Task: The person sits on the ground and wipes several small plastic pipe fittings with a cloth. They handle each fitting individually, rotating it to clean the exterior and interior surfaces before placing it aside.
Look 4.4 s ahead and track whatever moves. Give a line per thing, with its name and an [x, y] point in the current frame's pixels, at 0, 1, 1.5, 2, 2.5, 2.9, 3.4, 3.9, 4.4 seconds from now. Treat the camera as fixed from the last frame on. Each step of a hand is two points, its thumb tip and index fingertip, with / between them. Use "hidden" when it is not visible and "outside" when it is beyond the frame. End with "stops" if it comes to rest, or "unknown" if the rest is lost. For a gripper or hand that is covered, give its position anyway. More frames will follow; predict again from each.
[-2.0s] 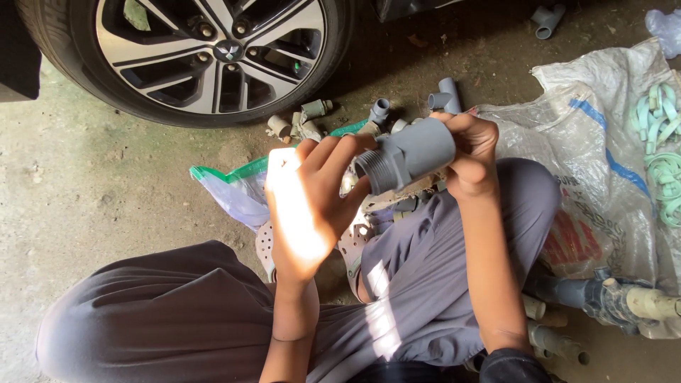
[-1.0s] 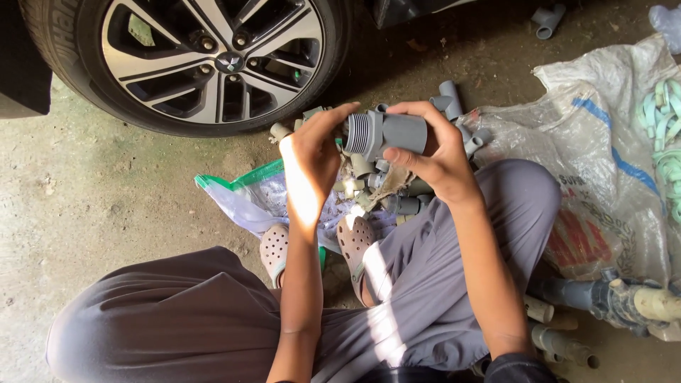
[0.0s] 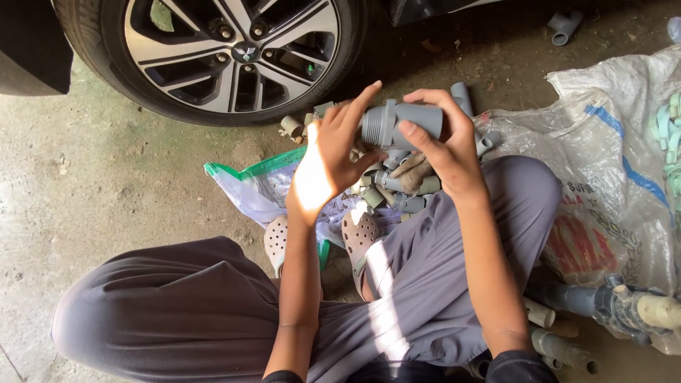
large gray threaded PVC adapter: [402, 124] [446, 100] [417, 95] [407, 107] [418, 107] [427, 111] [423, 115] [462, 104] [428, 109]
dirty beige cloth: [410, 176] [363, 113] [384, 107] [383, 89] [394, 97] [399, 99] [397, 105] [427, 104] [399, 96]
left hand: [378, 160]/[375, 85] [310, 153]/[325, 102] [427, 152]/[364, 75] [408, 143]/[375, 78] [400, 134]/[389, 121] [415, 139]/[392, 120] [415, 148]/[389, 114] [400, 150]/[408, 92] [436, 145]/[397, 78]
right hand: [405, 122]/[408, 100] [459, 92]/[456, 84] [433, 91]/[440, 92] [417, 103]/[430, 111] [397, 115]/[442, 67] [419, 112]/[443, 64] [421, 115]/[425, 72] [470, 95]/[473, 75] [408, 115]/[446, 63]

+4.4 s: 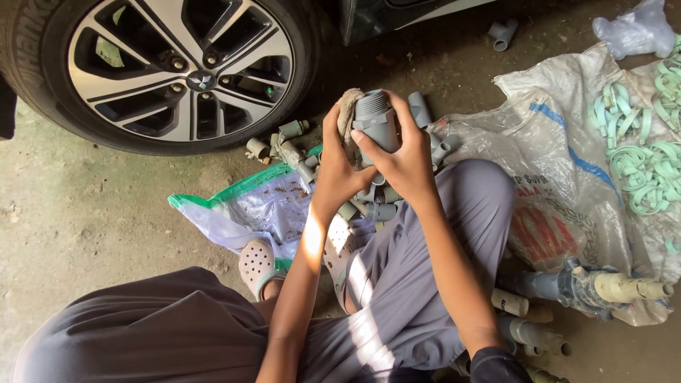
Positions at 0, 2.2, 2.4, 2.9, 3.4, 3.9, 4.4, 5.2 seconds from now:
large gray threaded PVC adapter: [376, 126] [369, 123] [380, 119] [403, 123] [398, 146] [397, 162] [364, 159] [339, 124]
dirty beige cloth: [348, 115] [374, 156] [363, 181] [386, 156] [369, 202] [368, 201] [365, 217] [345, 149]
left hand: [389, 158]/[344, 99] [346, 141]/[349, 97] [337, 133]/[341, 92] [334, 131]/[345, 99] [300, 127]/[332, 104] [278, 120]/[298, 101] [263, 123]/[271, 105] [373, 151]/[318, 84]
right hand: [356, 134]/[385, 83] [342, 155]/[330, 140] [340, 159]/[341, 164] [353, 160]/[367, 170] [353, 173]/[362, 178] [356, 153]/[370, 164] [322, 190]/[356, 203] [345, 138]/[356, 133]

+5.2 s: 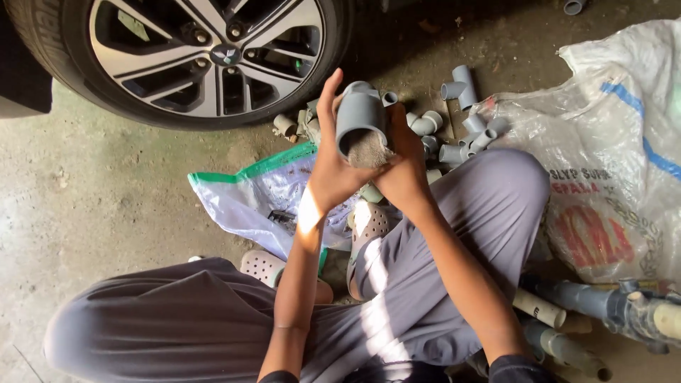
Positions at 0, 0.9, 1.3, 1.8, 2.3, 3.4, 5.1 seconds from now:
large gray threaded PVC adapter: [361, 122] [310, 121] [286, 122] [323, 132] [370, 115] [384, 155] [378, 193]
dirty beige cloth: [367, 151] [319, 168] [294, 156] [317, 169] [341, 162] [406, 196] hidden
left hand: [397, 160]/[337, 77] [308, 117]/[269, 59] [275, 126]/[228, 72] [291, 167]/[261, 82] [347, 164]/[309, 85] [392, 190]/[375, 138] [380, 200]/[368, 126]
right hand: [369, 136]/[381, 129] [317, 153]/[316, 98] [305, 182]/[295, 160] [318, 187]/[345, 178] [366, 139]/[372, 135] [423, 127]/[422, 142] unknown

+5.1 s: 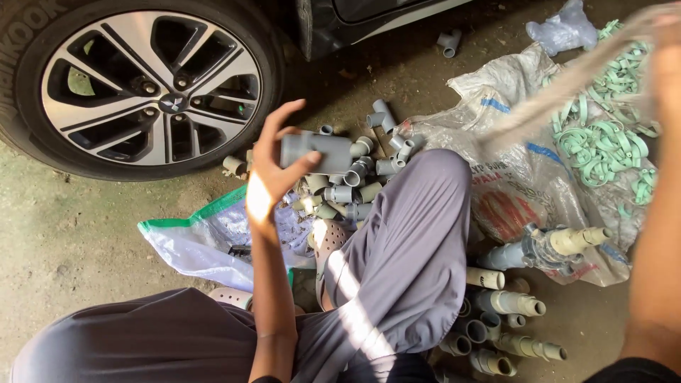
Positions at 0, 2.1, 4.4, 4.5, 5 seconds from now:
large gray threaded PVC adapter: [317, 153] [554, 342] [495, 368] stops
dirty beige cloth: hidden hidden [273, 176] [238, 175] [311, 166]

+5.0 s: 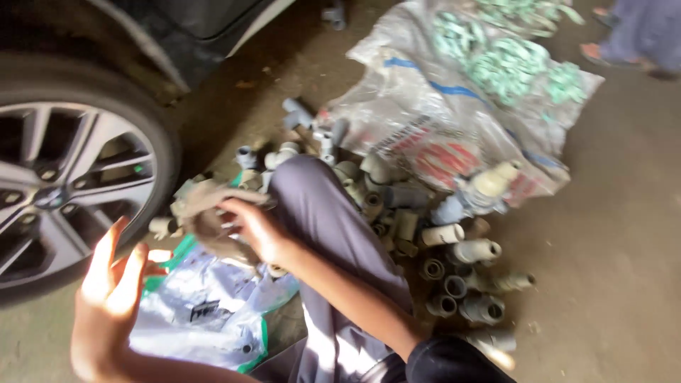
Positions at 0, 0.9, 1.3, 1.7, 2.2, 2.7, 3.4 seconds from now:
dirty beige cloth: [218, 218] [242, 192] [238, 184] [239, 176] [221, 201] [134, 251] [70, 252]
small beige pipe fitting: hidden hidden hidden hidden hidden [71, 191] [43, 265]
left hand: [146, 253]/[129, 222] [187, 263]/[192, 254] [213, 221]/[215, 209] [246, 190]/[236, 181] [213, 213]/[184, 210] [58, 205]/outside [5, 288]/[6, 285]
right hand: [224, 207]/[217, 213] [247, 174]/[222, 164] [249, 158]/[226, 143] [240, 142]/[230, 145] [215, 168]/[211, 173] [119, 233]/[122, 225] [58, 215]/[61, 208]

